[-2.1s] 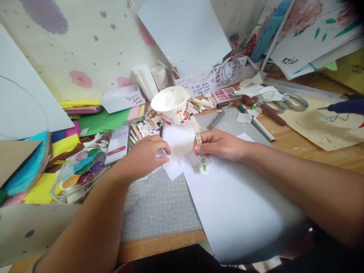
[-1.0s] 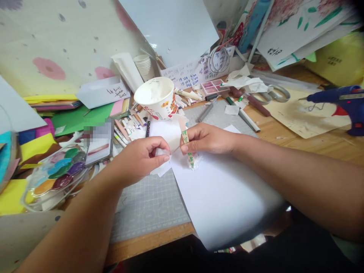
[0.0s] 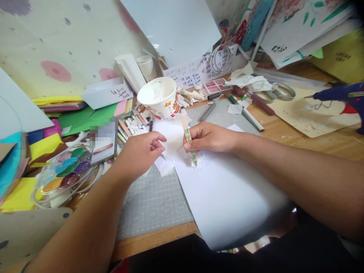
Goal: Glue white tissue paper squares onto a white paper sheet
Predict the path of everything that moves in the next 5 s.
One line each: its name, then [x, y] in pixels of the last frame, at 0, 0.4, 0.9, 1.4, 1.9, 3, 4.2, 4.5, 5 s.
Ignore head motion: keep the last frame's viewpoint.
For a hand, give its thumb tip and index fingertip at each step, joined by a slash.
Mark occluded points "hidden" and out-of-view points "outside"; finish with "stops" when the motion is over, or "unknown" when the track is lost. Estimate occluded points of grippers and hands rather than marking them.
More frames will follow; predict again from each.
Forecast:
white tissue paper square: [166, 153] [160, 146] [195, 165] [198, 165] [197, 168] [196, 165] [191, 169] stops
left hand: [164, 149]/[165, 145] [156, 140]/[156, 144] [187, 170]/[188, 177] [191, 170]/[194, 175] [193, 171]/[195, 176] [190, 165]/[190, 169] [165, 146]/[166, 146] [163, 153]/[165, 147] [166, 151]/[167, 148]
right hand: [185, 152]/[190, 153] [184, 150]/[193, 152] [184, 146]/[192, 149] [184, 145]/[190, 150] [184, 142]/[193, 145] [184, 151]/[191, 154] [184, 156]/[192, 157] [184, 151]/[191, 155] [184, 152]/[191, 155]

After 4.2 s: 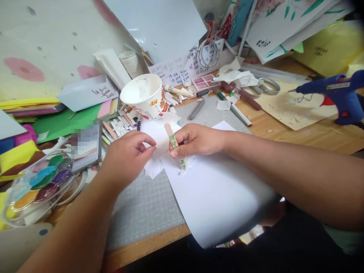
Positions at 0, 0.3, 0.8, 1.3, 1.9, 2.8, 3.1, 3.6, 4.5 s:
wooden craft stick with green print: [175, 146] [177, 142] [176, 143] [177, 146] [177, 145] [228, 218] [214, 217] [206, 213] [205, 215]
white tissue paper square: hidden hidden [156, 154] [153, 153] [167, 182] [187, 179] [187, 178] [184, 174] [185, 175]
left hand: [153, 148]/[155, 149] [152, 155]/[154, 149] [155, 153]/[156, 149] [149, 151]/[150, 151] [172, 175]/[171, 175] [180, 172]/[187, 174] [184, 171]/[191, 172] [180, 166]/[186, 169] [182, 167]/[186, 172]
right hand: [171, 158]/[180, 158] [171, 153]/[180, 156] [172, 154]/[180, 156] [172, 160]/[180, 161] [172, 156]/[178, 156] [218, 213]/[200, 204] [211, 203]/[193, 195] [207, 203]/[192, 193] [204, 205]/[188, 192]

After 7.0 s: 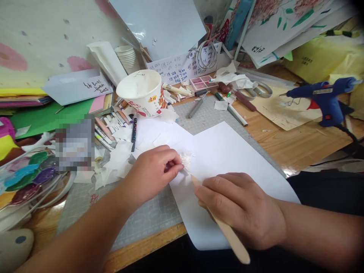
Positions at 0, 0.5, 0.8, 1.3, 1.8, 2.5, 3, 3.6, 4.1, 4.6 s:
wooden craft stick with green print: [218, 218] [213, 210] [214, 214] [229, 173] [225, 137] [219, 135] [213, 139] [218, 134] [218, 134] [223, 131]
white tissue paper square: [185, 170] [185, 170] [185, 172] [187, 164] [185, 160] [188, 167] [187, 164] [183, 167] stops
white tissue paper square: hidden hidden hidden hidden hidden hidden hidden hidden [144, 159] [152, 156]
left hand: [179, 167]/[179, 170] [180, 165]/[178, 168] [184, 167]/[191, 160] [178, 163]/[185, 168] [183, 175]/[189, 171] [182, 172]/[191, 163] [180, 169]/[186, 164] [151, 146]/[151, 143] [146, 161]/[145, 159] [149, 153]/[145, 157]
right hand: [209, 205]/[198, 195] [209, 196]/[196, 191] [208, 201]/[195, 194] [217, 176]/[205, 173] [215, 141]/[214, 146] [210, 141]/[208, 145] [204, 146]/[201, 147] [210, 138]/[206, 142] [210, 138]/[207, 141] [214, 134]/[211, 138]

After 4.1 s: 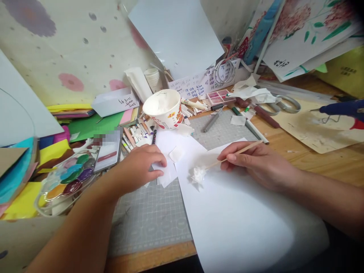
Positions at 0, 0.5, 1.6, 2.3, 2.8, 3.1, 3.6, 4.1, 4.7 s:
wooden craft stick with green print: [234, 154] [239, 151] [248, 177] [240, 201] [250, 179] [249, 189] [249, 193] [250, 193] [253, 194]
white tissue paper square: [161, 168] [169, 168] [206, 175] [200, 179] [204, 180] [200, 183] [200, 183] [200, 183] hidden
white tissue paper square: hidden hidden hidden hidden hidden hidden [145, 179] [158, 169] [209, 179]
left hand: [163, 170]/[162, 168] [167, 164]/[163, 168] [199, 178]/[205, 176] [199, 181]/[205, 176] [196, 180]/[204, 185] [177, 169]/[180, 170] [140, 172]/[146, 171] [152, 166]/[151, 170] [203, 174]/[202, 177]
right hand: [226, 157]/[222, 159] [230, 153]/[227, 156] [235, 184]/[228, 183] [228, 199]/[219, 198] [236, 181]/[232, 182] [236, 192]/[229, 194] [237, 194]/[231, 198] [236, 195]/[229, 195] [240, 197]/[230, 197]

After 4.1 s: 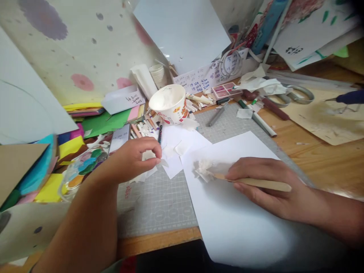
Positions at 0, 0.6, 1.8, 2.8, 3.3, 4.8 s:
wooden craft stick with green print: [251, 182] [254, 183] [240, 174] [252, 165] [247, 168] [246, 171]
white tissue paper square: [163, 162] [212, 171] [211, 170] [206, 168] [207, 170] [204, 172]
left hand: [158, 159]/[157, 162] [206, 166]/[205, 169] [201, 168]/[202, 171] [191, 160]/[194, 159] [194, 169]/[201, 174] [161, 164]/[160, 169]
right hand: [238, 184]/[231, 184] [242, 186]/[232, 186] [227, 176]/[222, 178] [233, 166]/[231, 172] [231, 170]/[227, 175] [232, 173]/[228, 178]

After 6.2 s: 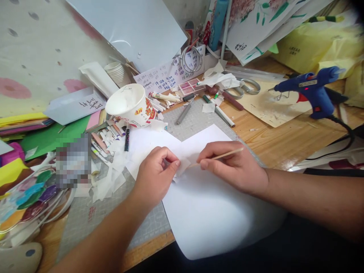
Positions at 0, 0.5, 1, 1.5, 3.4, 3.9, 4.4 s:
wooden craft stick with green print: [217, 157] [209, 158] [206, 160] [205, 166] [210, 159] [212, 165] [213, 166]
left hand: [178, 162]/[176, 166] [177, 163]/[177, 167] [175, 166]/[176, 169] [174, 169]/[178, 171] unknown
right hand: [202, 162]/[201, 169] [197, 162]/[195, 168] [195, 165]/[192, 170] [196, 171]/[193, 174] [200, 162]/[196, 167] [200, 167]/[195, 172] [201, 169]/[196, 173]

